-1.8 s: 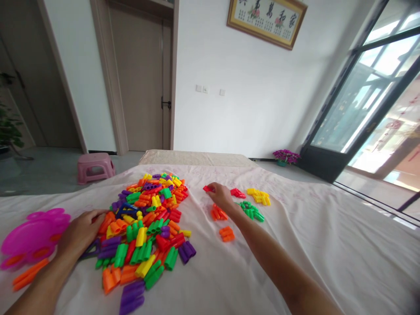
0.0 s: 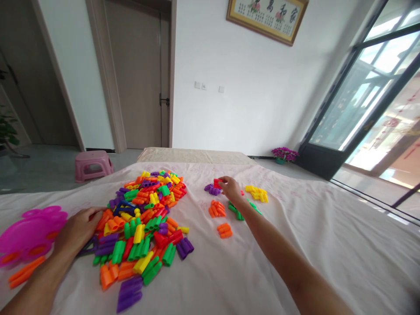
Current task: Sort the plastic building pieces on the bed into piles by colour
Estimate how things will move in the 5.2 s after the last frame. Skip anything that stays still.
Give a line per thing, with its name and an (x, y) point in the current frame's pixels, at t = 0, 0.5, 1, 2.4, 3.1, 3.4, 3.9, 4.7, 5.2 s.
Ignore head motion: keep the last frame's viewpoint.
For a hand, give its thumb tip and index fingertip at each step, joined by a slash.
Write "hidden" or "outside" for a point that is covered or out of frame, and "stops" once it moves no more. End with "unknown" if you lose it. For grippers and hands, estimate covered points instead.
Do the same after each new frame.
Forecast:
red plastic building piece: (217, 184) (236, 188) hidden hidden hidden hidden hidden hidden hidden
heap of mixed-colour building pieces: (142, 223) (142, 223) (142, 223) (153, 212) (150, 217) stops
purple three-tube building piece: (184, 248) (184, 248) (184, 248) hidden (187, 240) (189, 236) (216, 178) (211, 182) hidden
left hand: (103, 211)/(105, 211) (102, 211)/(106, 211) (113, 203)/(110, 193) (165, 243)/(156, 212) (112, 215)/(113, 212) stops
right hand: (220, 183)/(218, 181) (240, 186)/(239, 187) (202, 198)/(197, 191) unknown

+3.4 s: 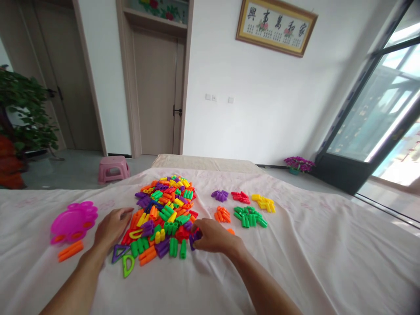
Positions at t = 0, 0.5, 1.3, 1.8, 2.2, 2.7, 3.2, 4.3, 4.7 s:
purple three-tube building piece: (195, 237) (223, 185) (218, 188) hidden hidden hidden hidden hidden hidden
purple two-tube building piece: (188, 226) (188, 226) (188, 226) (188, 226) (188, 226) (186, 225) (200, 206) (218, 202) (218, 202)
green plastic building piece: hidden hidden hidden hidden hidden hidden (183, 221) (185, 221) (196, 212)
right hand: (196, 244)/(194, 235) (223, 183)/(223, 180) (220, 187)/(219, 188) (218, 188)/(215, 186) (192, 228)/(187, 219) (189, 231)/(186, 222) (203, 208)/(199, 206) (192, 225)/(181, 212) (198, 223)/(193, 208)

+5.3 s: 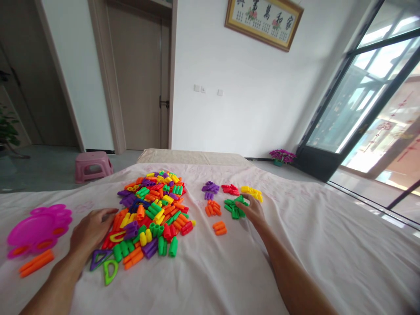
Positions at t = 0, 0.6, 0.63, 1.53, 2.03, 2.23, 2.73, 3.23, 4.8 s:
red plastic building piece: (186, 228) (186, 228) (186, 228) (234, 185) (233, 191) (233, 191) hidden hidden hidden
small yellow building piece: (193, 223) (193, 223) (193, 223) (193, 223) (193, 223) (193, 223) (189, 225) (249, 187) hidden
orange plastic building piece: (180, 222) (180, 222) (180, 222) (180, 222) (180, 222) (180, 222) (180, 222) (180, 222) (213, 222)
right hand: (238, 203)/(241, 196) (204, 217)/(201, 214) (199, 221)/(196, 216) (231, 185)/(231, 185) (235, 193)/(236, 193) (234, 190)/(234, 189) (189, 229)/(188, 224) (247, 188)/(245, 186) (219, 225)/(208, 217)

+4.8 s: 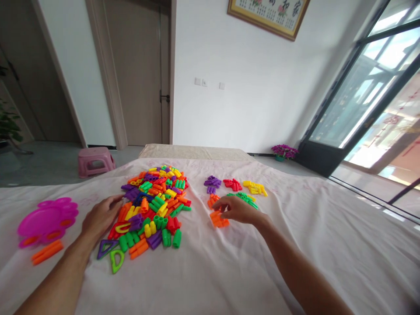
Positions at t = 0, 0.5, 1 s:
orange plastic building piece: (216, 215) (223, 221) (222, 221)
right hand: (222, 218)/(212, 210) (228, 222)/(221, 225) (223, 224)/(217, 221)

